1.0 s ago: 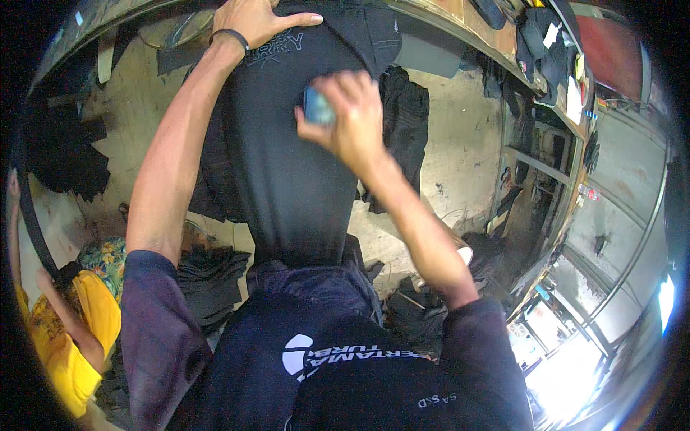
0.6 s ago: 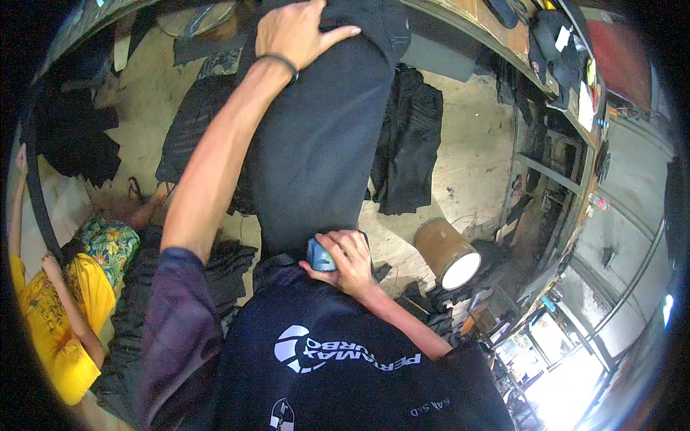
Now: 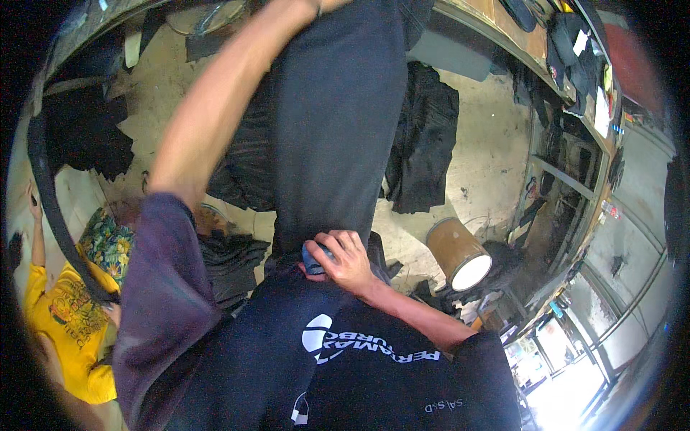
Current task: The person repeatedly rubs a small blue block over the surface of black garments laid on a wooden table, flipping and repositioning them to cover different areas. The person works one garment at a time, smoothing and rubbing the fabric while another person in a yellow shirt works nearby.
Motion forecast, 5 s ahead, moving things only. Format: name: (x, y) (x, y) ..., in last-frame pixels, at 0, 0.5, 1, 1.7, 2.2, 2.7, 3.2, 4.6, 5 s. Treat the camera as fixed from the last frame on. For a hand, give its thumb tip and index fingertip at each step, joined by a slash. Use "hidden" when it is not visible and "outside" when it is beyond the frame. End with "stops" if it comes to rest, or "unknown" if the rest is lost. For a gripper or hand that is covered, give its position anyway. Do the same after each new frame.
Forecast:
small blue block: (315, 258) (382, 101) (304, 120) (307, 112) (315, 244) (307, 148) (329, 283) (367, 212) (313, 272)
black shorts with printed lettering: (329, 129) (322, 162) (329, 148) (322, 160) (328, 140) (325, 164) (323, 169) (322, 182) (279, 238)
left hand: outside (316, 56)/(269, 25) (384, 29)/outside (385, 10)/outside (385, 9)/outside (387, 7)/outside outside (277, 197)/(257, 169) (185, 235)/(174, 222)
right hand: (308, 268)/(309, 241) (358, 112)/(389, 94) (296, 154)/(302, 124) (292, 177)/(298, 153) (310, 237)/(311, 211) (294, 203)/(302, 179) (336, 283)/(338, 263) (353, 207)/(396, 157) (309, 263)/(326, 217)

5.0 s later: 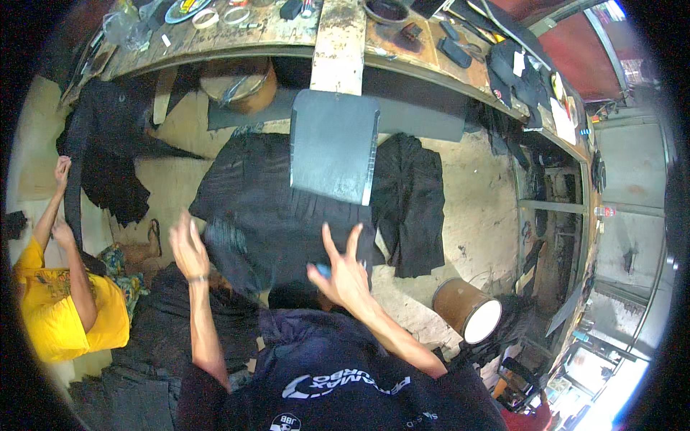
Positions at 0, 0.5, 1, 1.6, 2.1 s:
small blue block: (321, 273) (346, 204) (367, 147) (403, 175) (318, 187)
black shorts with printed lettering: (291, 239) (321, 190) (325, 176) (328, 143) (327, 135)
left hand: (205, 231)/(198, 220) (318, 294)/(311, 271) (346, 155)/(340, 109) (339, 176)/(358, 141) (371, 99)/(362, 70)
right hand: (317, 263)/(333, 218) (333, 115)/(354, 93) (367, 118)/(377, 112) (416, 145)/(413, 144) (301, 185)/(315, 157)

